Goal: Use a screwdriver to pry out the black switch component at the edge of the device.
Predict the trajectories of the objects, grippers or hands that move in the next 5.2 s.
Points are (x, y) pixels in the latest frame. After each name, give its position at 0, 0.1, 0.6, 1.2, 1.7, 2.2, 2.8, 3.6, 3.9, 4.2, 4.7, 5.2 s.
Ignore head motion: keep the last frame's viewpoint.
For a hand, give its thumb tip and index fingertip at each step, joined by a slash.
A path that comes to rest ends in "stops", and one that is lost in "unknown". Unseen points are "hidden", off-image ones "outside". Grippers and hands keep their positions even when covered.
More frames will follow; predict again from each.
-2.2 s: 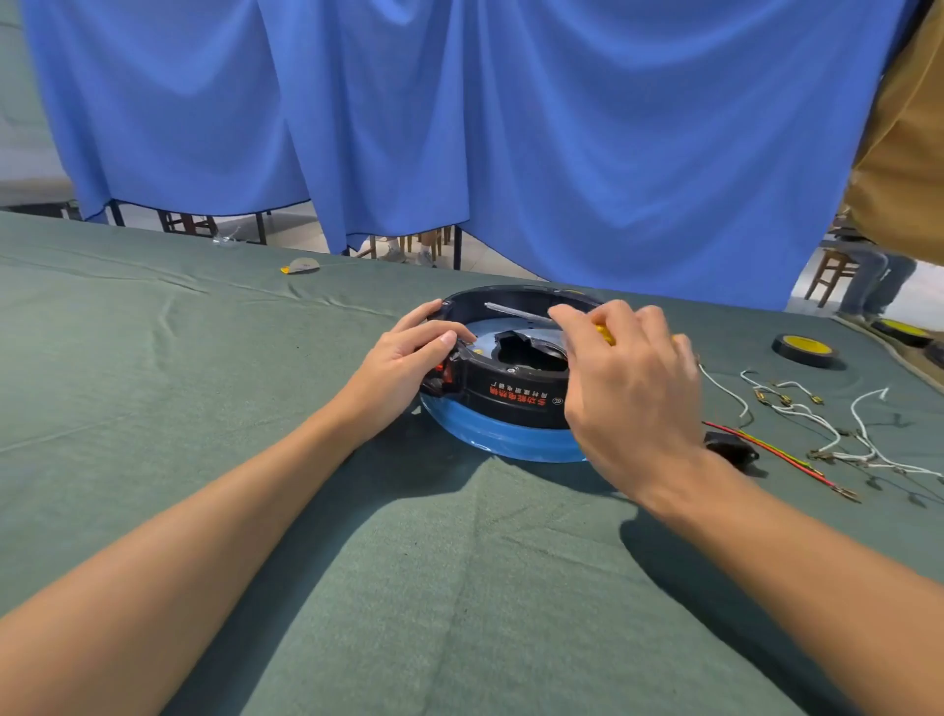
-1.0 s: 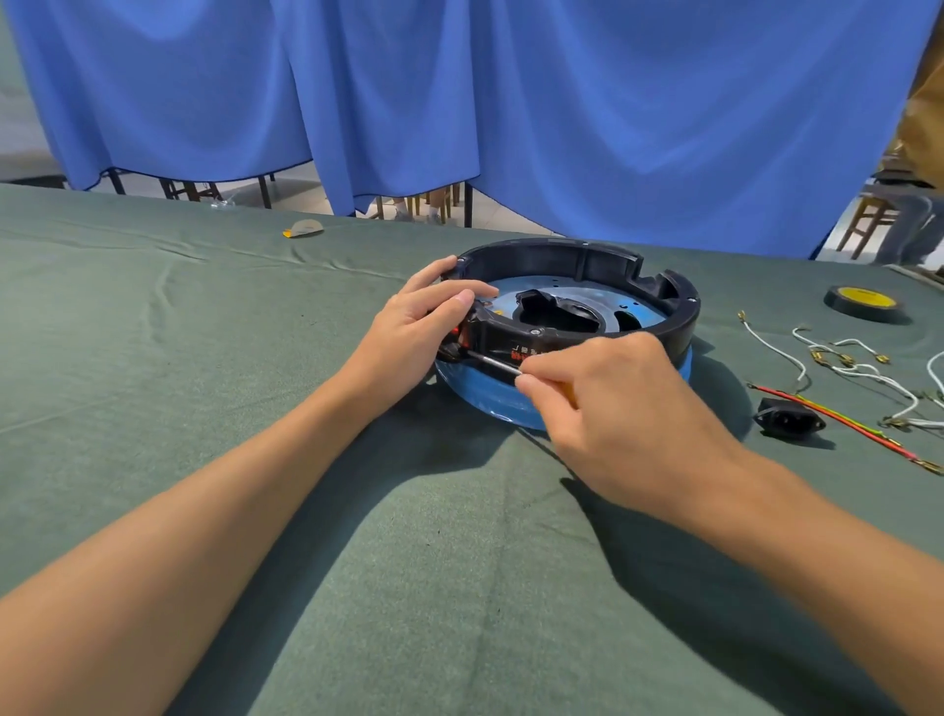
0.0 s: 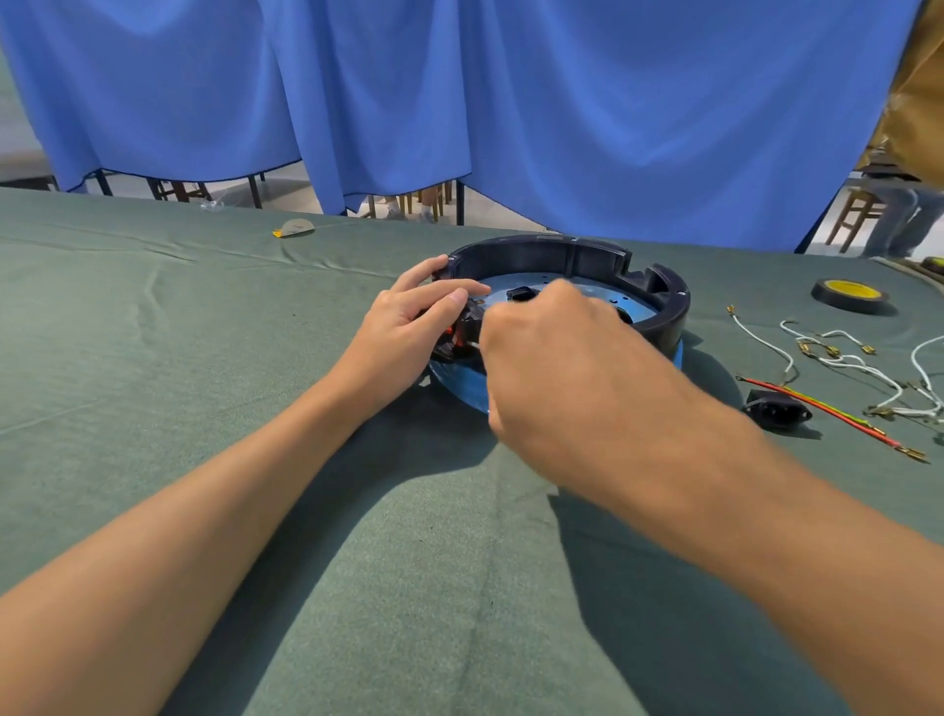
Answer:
yellow-handled screwdriver: (497, 349) (494, 346) (490, 358) (479, 361) (574, 307) (567, 325) (552, 339) (654, 354) (733, 351) (841, 344) (905, 401) (922, 401)
black and red rocker switch: (454, 337) (454, 337) (454, 337) (454, 337) (454, 337) (454, 337) (494, 341) (573, 351) (679, 338) (799, 357) (858, 445) (850, 409)
left hand: (461, 293)/(493, 289) (461, 294)/(492, 289) (460, 291)/(493, 286) (456, 286)/(493, 283) (426, 259)/(490, 272) (379, 259)/(382, 305) (426, 299)/(382, 362) (497, 188)/(565, 308) (601, 148)/(656, 294) (756, 221)/(740, 327) (811, 461)/(785, 411) (818, 420)/(760, 414)
right hand: (489, 338)/(510, 346) (489, 329)/(533, 337) (487, 353)/(491, 362) (488, 349)/(506, 409) (570, 278)/(562, 322) (562, 320)/(548, 331) (546, 331)/(530, 340) (578, 341)/(608, 377) (681, 343)/(648, 358) (780, 361)/(776, 345) (823, 417)/(851, 416) (879, 399)/(824, 397)

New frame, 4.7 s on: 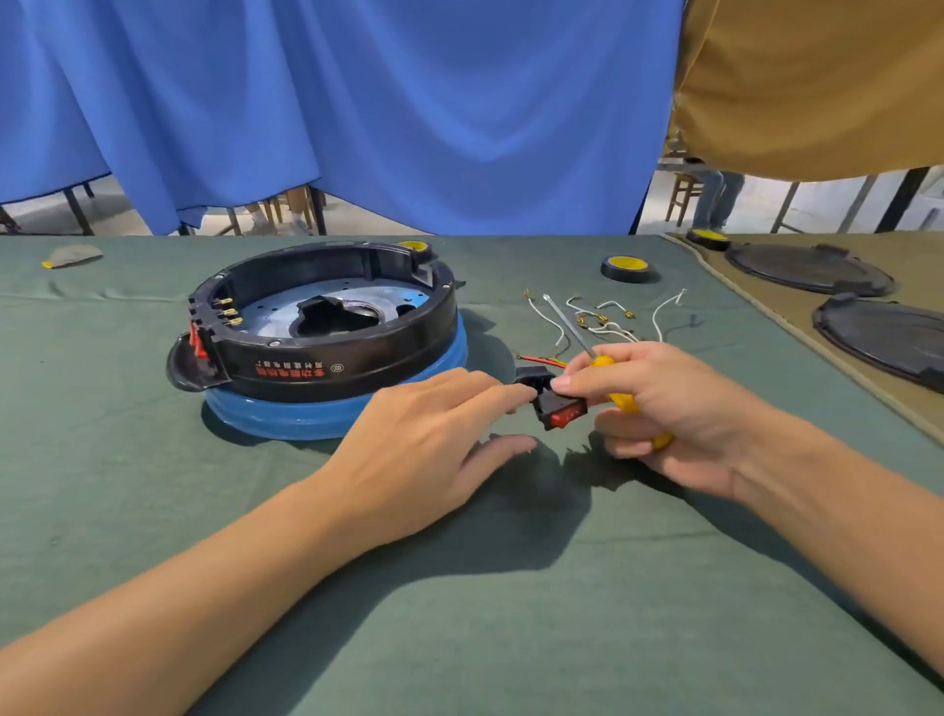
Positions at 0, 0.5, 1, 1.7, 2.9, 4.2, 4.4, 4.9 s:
yellow-handled screwdriver: (600, 363) (580, 365) (602, 393) (612, 380) (592, 334) (293, 344) (264, 344) (381, 331)
round black and blue appliance base: (325, 337) (325, 337) (325, 337) (325, 337) (329, 339) (347, 407) (344, 407) (338, 404)
black and red rocker switch: (561, 409) (523, 383) (578, 413) (585, 406) (625, 423) stops
left hand: (532, 429)/(523, 386) (523, 393)/(491, 395) (521, 405)/(476, 426) (366, 338)/(363, 357) (231, 326)/(227, 302) (192, 330)/(222, 301) (188, 330)/(221, 302) (184, 333)/(218, 293)
right hand: (549, 387)/(567, 383) (541, 370)/(525, 372) (564, 421)/(568, 407) (567, 414)/(574, 391) (552, 353)/(558, 363) (295, 346)/(321, 372) (276, 337)/(292, 357) (357, 327)/(401, 360)

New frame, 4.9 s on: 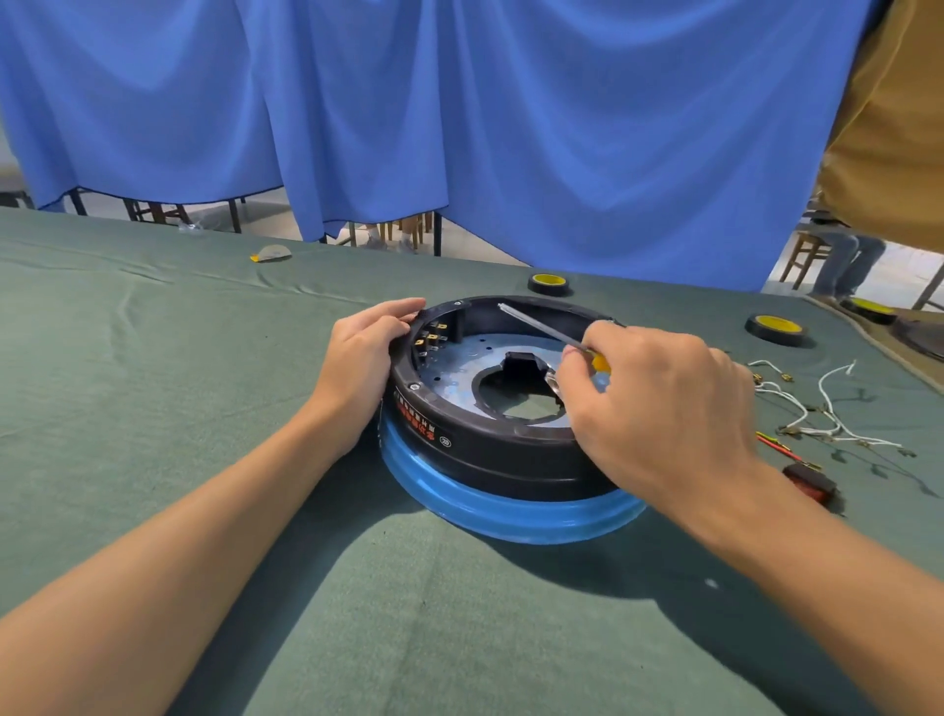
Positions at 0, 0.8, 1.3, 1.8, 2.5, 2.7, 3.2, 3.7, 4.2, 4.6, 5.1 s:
yellow-handled screwdriver: (593, 356) (631, 306) (571, 351) (500, 417) (492, 418) (485, 419) (487, 413) (476, 410) (474, 423) (472, 399) (494, 418)
round black and blue appliance base: (519, 413) (498, 368) (503, 361) stops
left hand: (396, 330)/(425, 301) (383, 320)/(404, 309) (396, 321)/(424, 318) (405, 318)/(425, 319) (404, 318)/(426, 317) (405, 316)/(428, 318) (408, 319)/(430, 319) (407, 319)/(428, 316) (389, 304)/(421, 312) stops
right hand: (574, 348)/(605, 384) (591, 336)/(600, 322) (557, 361)/(546, 334) (483, 422)/(508, 436) (492, 437)/(520, 448) (487, 442)/(511, 454) (474, 414)/(522, 445) (473, 418)/(511, 429) (459, 424)/(500, 457) (457, 401)/(495, 425) (475, 418)/(530, 436)

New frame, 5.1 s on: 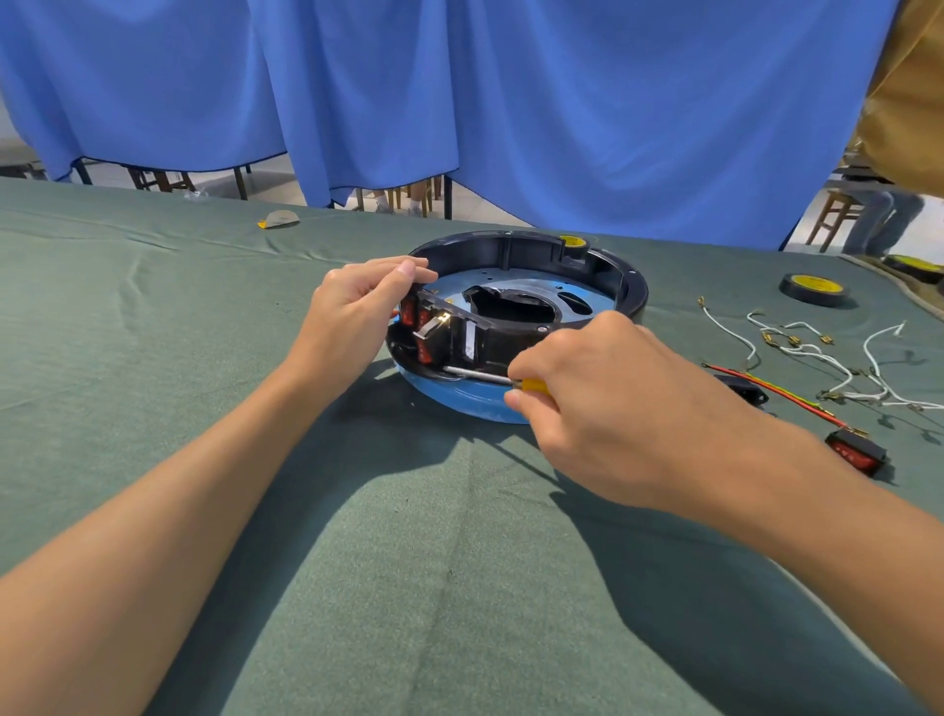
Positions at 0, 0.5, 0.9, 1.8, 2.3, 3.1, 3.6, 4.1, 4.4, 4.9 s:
yellow-handled screwdriver: (521, 382) (475, 352) (445, 336) (498, 281) (827, 369) (890, 412) (834, 436) (828, 448) (829, 370) (698, 281)
round black and blue appliance base: (519, 323) (519, 323) (519, 323) (519, 323) (519, 323) (519, 323) (519, 323) (519, 323) (523, 322) (510, 348)
black and red rocker switch: (431, 343) (431, 343) (431, 343) (457, 321) (770, 411) (824, 458) (790, 457) (789, 458) stops
left hand: (406, 263)/(439, 274) (403, 259)/(440, 273) (394, 254)/(430, 274) (406, 262)/(440, 273) (548, 329)/(547, 310) (558, 327)/(551, 318) (556, 331)/(552, 318) (556, 336)/(553, 320) (564, 331)/(554, 322) (459, 241)/(454, 294)
right hand: (500, 382)/(560, 401) (455, 358)/(489, 378) (439, 340)/(421, 302) (452, 331)/(491, 324) (766, 425)/(793, 416) (836, 463)/(825, 436) (786, 474)/(765, 444) (775, 479)/(748, 438) (807, 383)/(760, 391) (637, 289)/(639, 281)

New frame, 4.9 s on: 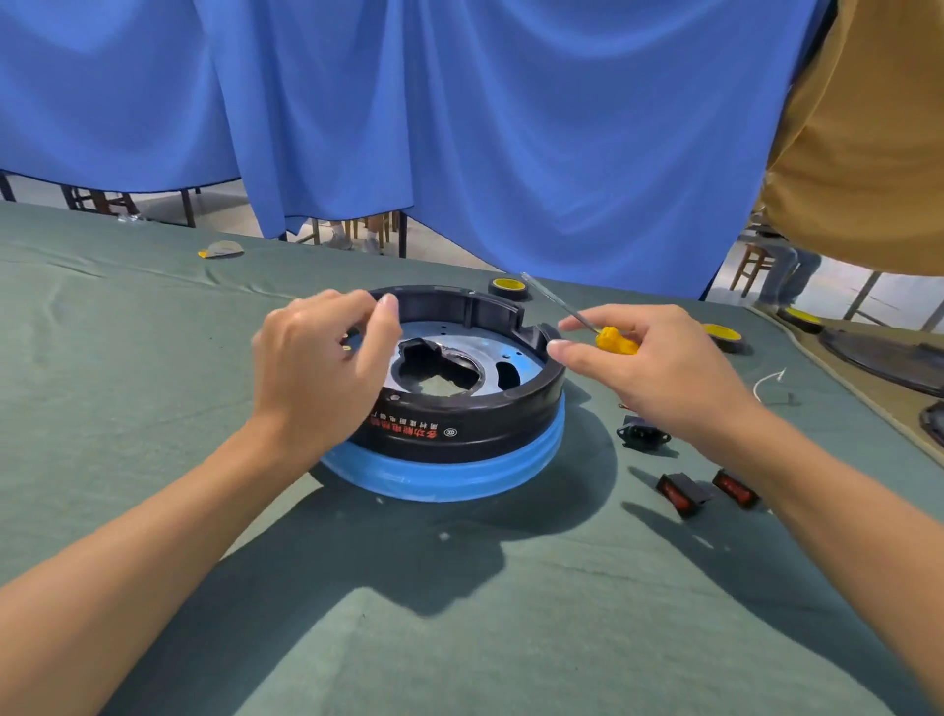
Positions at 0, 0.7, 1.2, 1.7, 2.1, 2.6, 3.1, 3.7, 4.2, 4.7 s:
yellow-handled screwdriver: (602, 335) (553, 357) (455, 324) (428, 330) (403, 335) (402, 343) (405, 345) (570, 267) (584, 307) (462, 380)
round black and blue appliance base: (437, 391) (438, 407) (444, 407) (443, 409) (444, 409) (443, 409) (442, 410) (439, 385) (438, 375) (446, 364)
left hand: (387, 293)/(384, 339) (330, 321)/(341, 316) (335, 317)/(355, 318) (336, 319)/(358, 325) (334, 321)/(366, 328) (333, 320)/(357, 321) (331, 322)/(361, 328) (323, 324)/(316, 258) (326, 327)/(353, 301) (342, 320)/(365, 304)
right hand: (550, 341)/(554, 333) (503, 344)/(519, 377) (442, 318)/(439, 336) (424, 324)/(403, 334) (425, 321)/(406, 339) (430, 333)/(412, 347) (423, 330)/(413, 344) (580, 260)/(574, 287) (549, 332)/(567, 321) (452, 399)/(448, 365)

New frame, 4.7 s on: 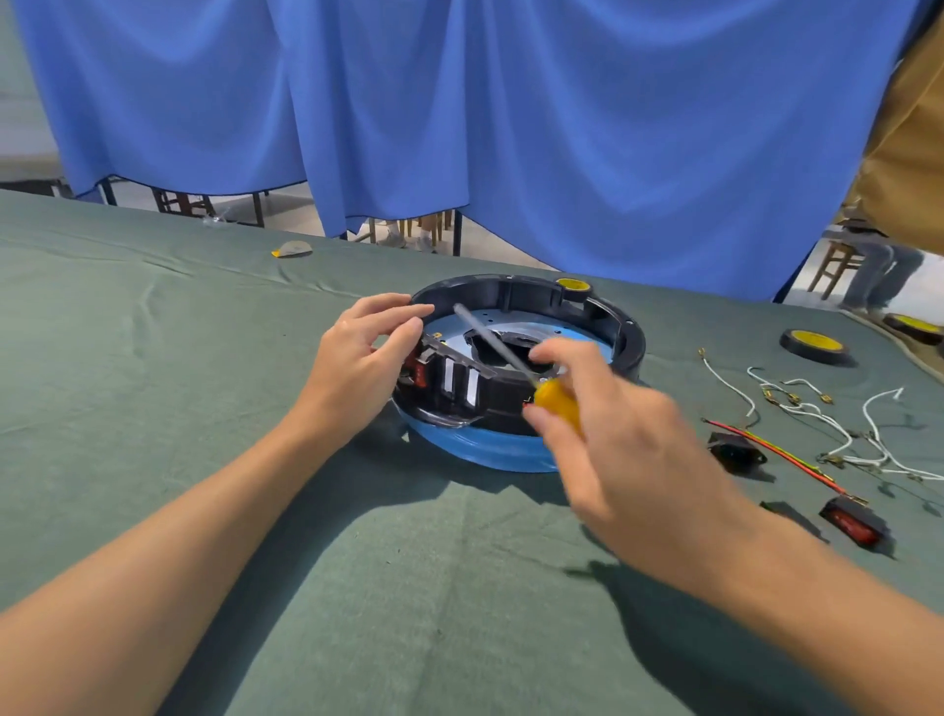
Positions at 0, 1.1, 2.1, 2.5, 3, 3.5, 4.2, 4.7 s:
yellow-handled screwdriver: (543, 388) (491, 422) (502, 422) (501, 424) (511, 420) (503, 413) (481, 459) (449, 435)
right hand: (531, 408)/(527, 371) (483, 415)/(522, 461) (490, 393)/(497, 448) (470, 402)/(514, 466) (482, 401)/(511, 457) (484, 397)/(511, 450) (457, 455)/(508, 489) (415, 442)/(425, 444)

